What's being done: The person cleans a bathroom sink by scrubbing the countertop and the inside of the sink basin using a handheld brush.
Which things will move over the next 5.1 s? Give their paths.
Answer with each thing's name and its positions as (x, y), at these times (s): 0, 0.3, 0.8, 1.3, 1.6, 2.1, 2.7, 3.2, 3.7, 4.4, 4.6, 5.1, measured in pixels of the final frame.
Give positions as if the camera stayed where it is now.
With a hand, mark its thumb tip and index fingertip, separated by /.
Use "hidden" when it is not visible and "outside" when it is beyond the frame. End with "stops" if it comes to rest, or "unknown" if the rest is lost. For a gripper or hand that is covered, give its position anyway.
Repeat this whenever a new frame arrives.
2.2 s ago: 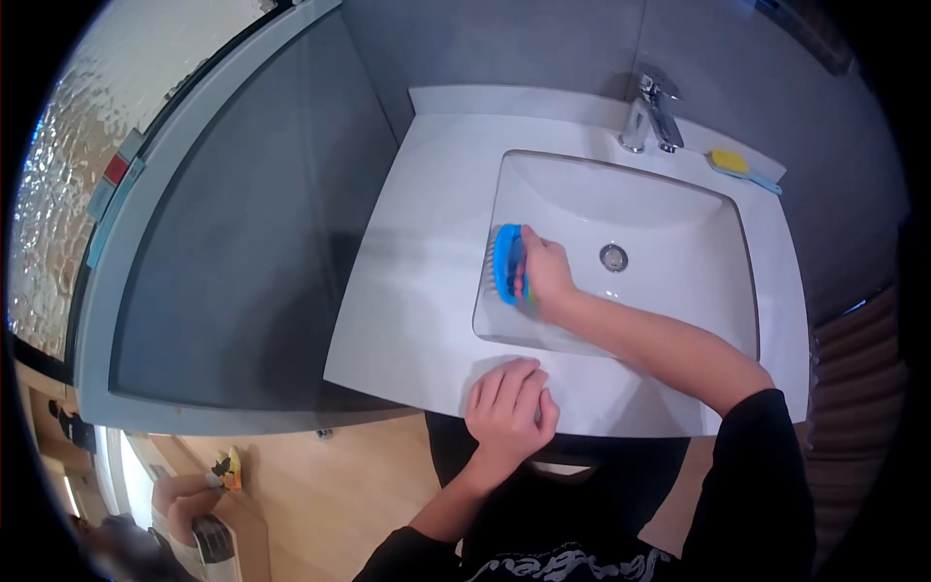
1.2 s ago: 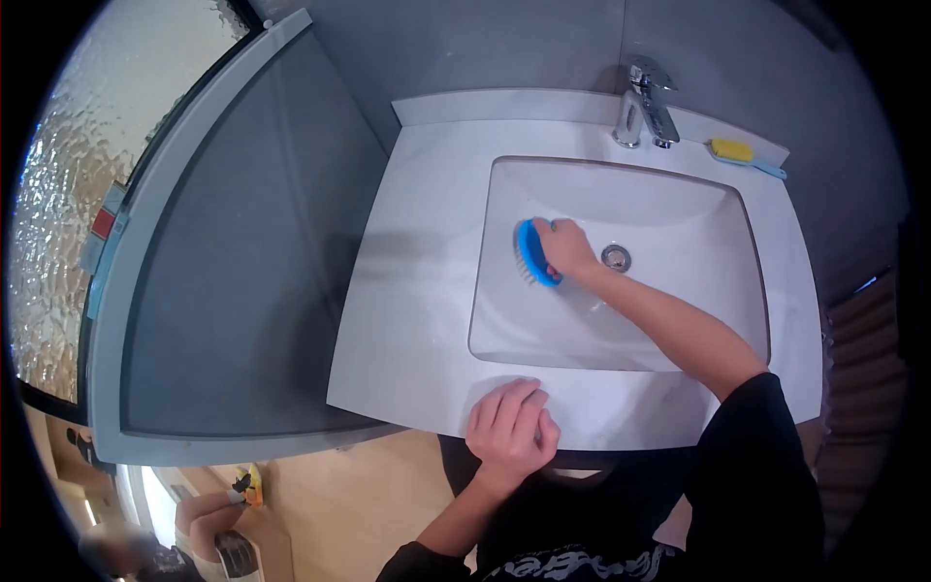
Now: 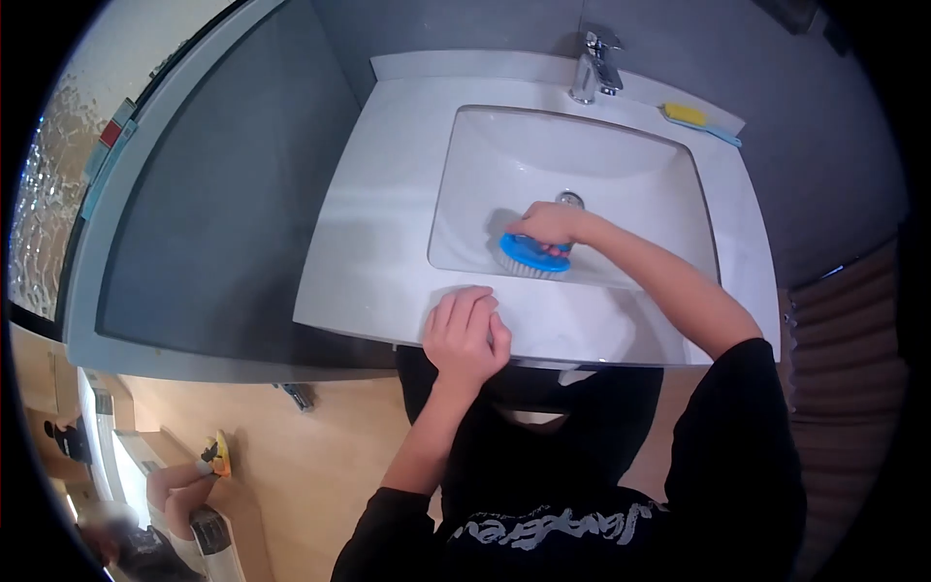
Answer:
blue oval scrub brush: (532, 253) (648, 261) (675, 318) (656, 345) (645, 280) (698, 326) (703, 347) (734, 322) (751, 319) (728, 348) (777, 341) (719, 329)
left hand: (488, 314)/(491, 304) (491, 311)/(492, 300) (575, 310)/(572, 275) (597, 308)/(589, 282) stops
right hand: (505, 225)/(536, 245) (633, 236)/(631, 230) (679, 291)/(671, 277) (658, 321)/(653, 300) (652, 242)/(642, 233) (710, 294)/(702, 282) (716, 321)/(706, 308) (749, 297)/(741, 284) (764, 293)/(755, 283) (747, 322)/(739, 310) (792, 317)/(785, 308) (735, 300)/(727, 286)

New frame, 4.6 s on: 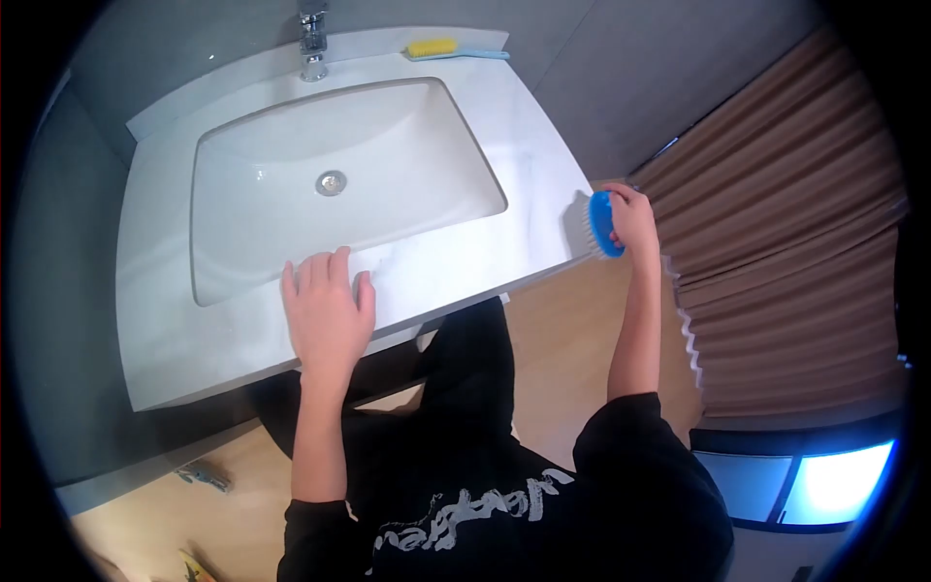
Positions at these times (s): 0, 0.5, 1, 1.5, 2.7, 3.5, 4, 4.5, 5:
blue oval scrub brush: (604, 224) (513, 240) (529, 224) (590, 166) (507, 196) (507, 165) (563, 145) (508, 163) (551, 128)
right hand: (611, 195)/(601, 189) (517, 203)/(505, 193) (531, 192)/(520, 186) (592, 137)/(583, 137) (509, 160)/(498, 153) (507, 133)/(497, 131) (566, 116)/(557, 115) (507, 130)/(496, 131) (553, 99)/(545, 100)

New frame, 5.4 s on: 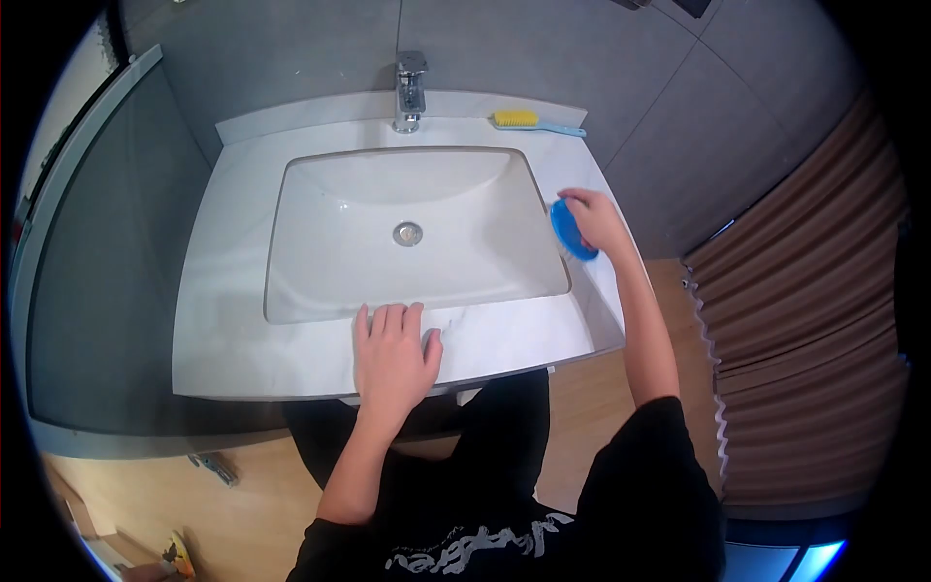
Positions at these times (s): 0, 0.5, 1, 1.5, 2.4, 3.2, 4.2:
blue oval scrub brush: (570, 230) (616, 203) (567, 207) (569, 202) (594, 221) (579, 194) (584, 161)
right hand: (574, 200)/(562, 198) (620, 177)/(613, 176) (570, 178)/(558, 176) (567, 175)/(556, 172) (594, 194)/(593, 195) (579, 168)/(579, 169) (588, 137)/(583, 148)

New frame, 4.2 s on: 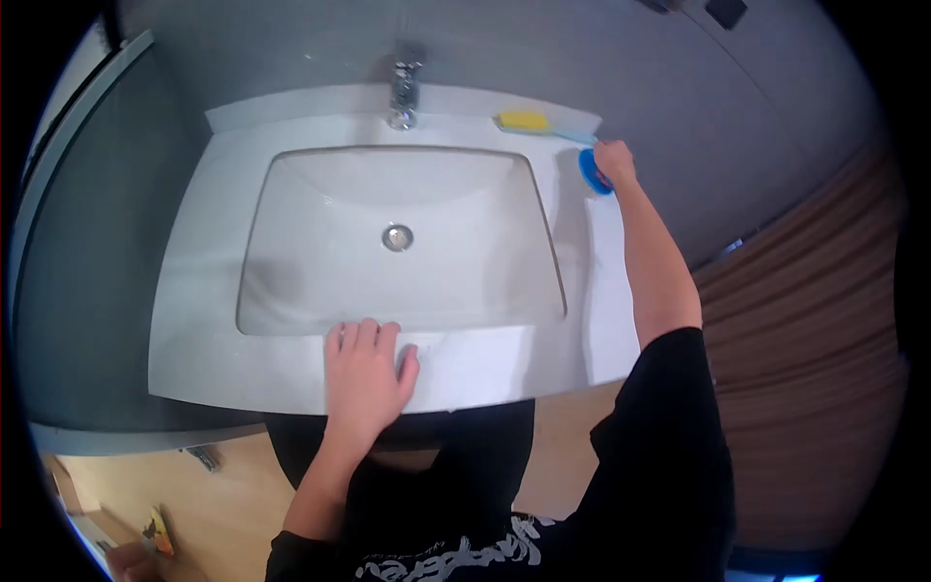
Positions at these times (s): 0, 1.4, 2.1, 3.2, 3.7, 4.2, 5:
blue oval scrub brush: (594, 172) (601, 163) (615, 215) (625, 228) (616, 197) (617, 200) (624, 343)
right hand: (600, 146)/(594, 158) (606, 136)/(600, 143) (624, 186)/(616, 190) (632, 197)/(627, 201) (621, 168)/(621, 186) (622, 171)/(620, 190) (635, 309)/(636, 320)

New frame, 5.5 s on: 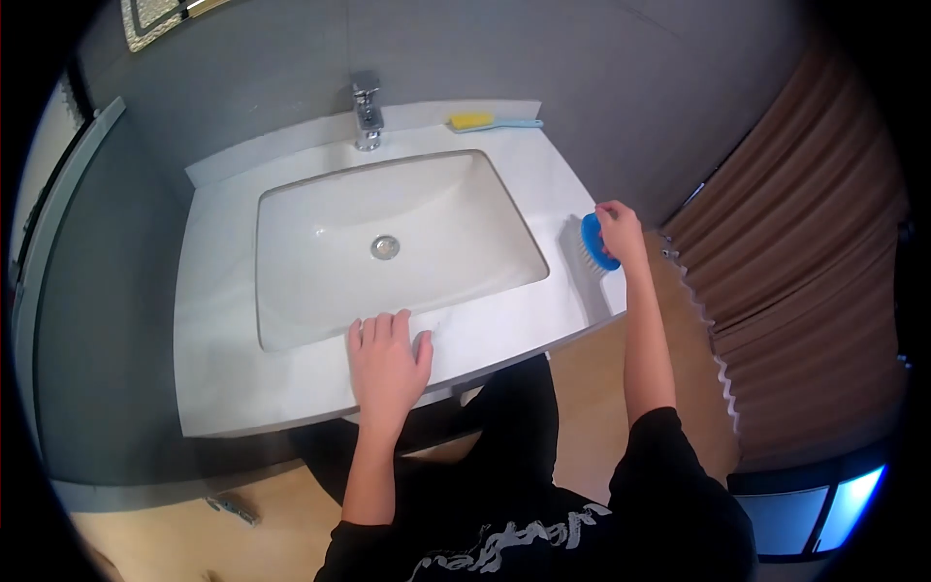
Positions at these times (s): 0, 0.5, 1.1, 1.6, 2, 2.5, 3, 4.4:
blue oval scrub brush: (598, 243) (526, 343) (430, 345) (449, 342) (305, 369) (270, 378) (246, 372) (167, 384)
left hand: (421, 335)/(404, 315) (422, 336)/(403, 318) (401, 340)/(394, 310) (384, 361)/(374, 340) (330, 399)/(307, 381) (280, 368)/(243, 347) (245, 368)/(227, 352) (151, 360)/(144, 360)
right hand: (597, 209)/(598, 211) (521, 318)/(522, 305) (413, 323)/(413, 306) (426, 317)/(422, 301) (272, 359)/(275, 331) (354, 328)/(347, 288) (342, 356)/(332, 334) (389, 331)/(384, 322)

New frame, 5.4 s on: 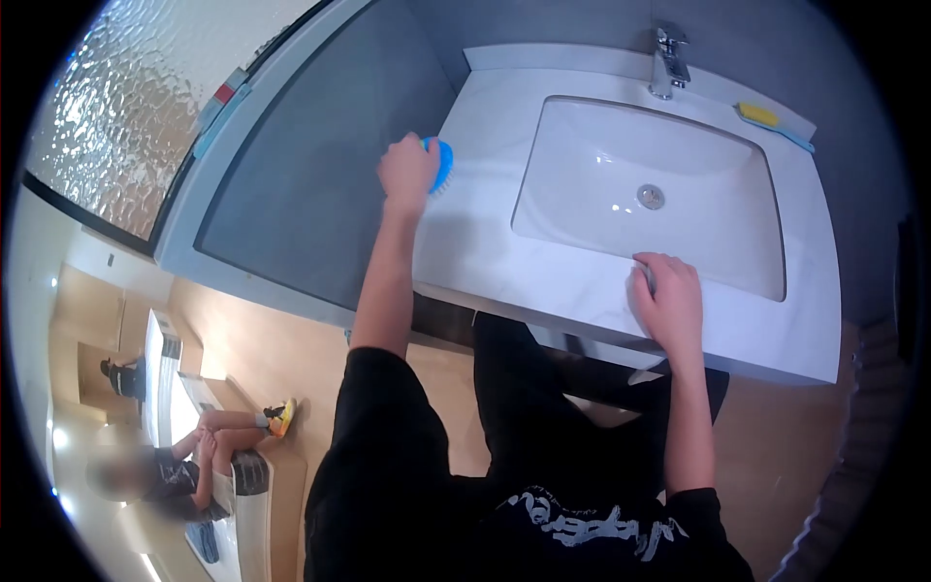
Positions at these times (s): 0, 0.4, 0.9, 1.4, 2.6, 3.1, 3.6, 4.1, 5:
blue oval scrub brush: (436, 166) (519, 253) (509, 150) (493, 261) (531, 77) (522, 137) (472, 246) (504, 123) (510, 83)
left hand: (434, 141)/(417, 149) (522, 231)/(494, 233) (510, 129)/(486, 133) (499, 242)/(470, 247) (532, 60)/(513, 68) (525, 118)/(502, 123) (474, 224)/(449, 228) (507, 103)/(483, 105) (510, 66)/(492, 71)

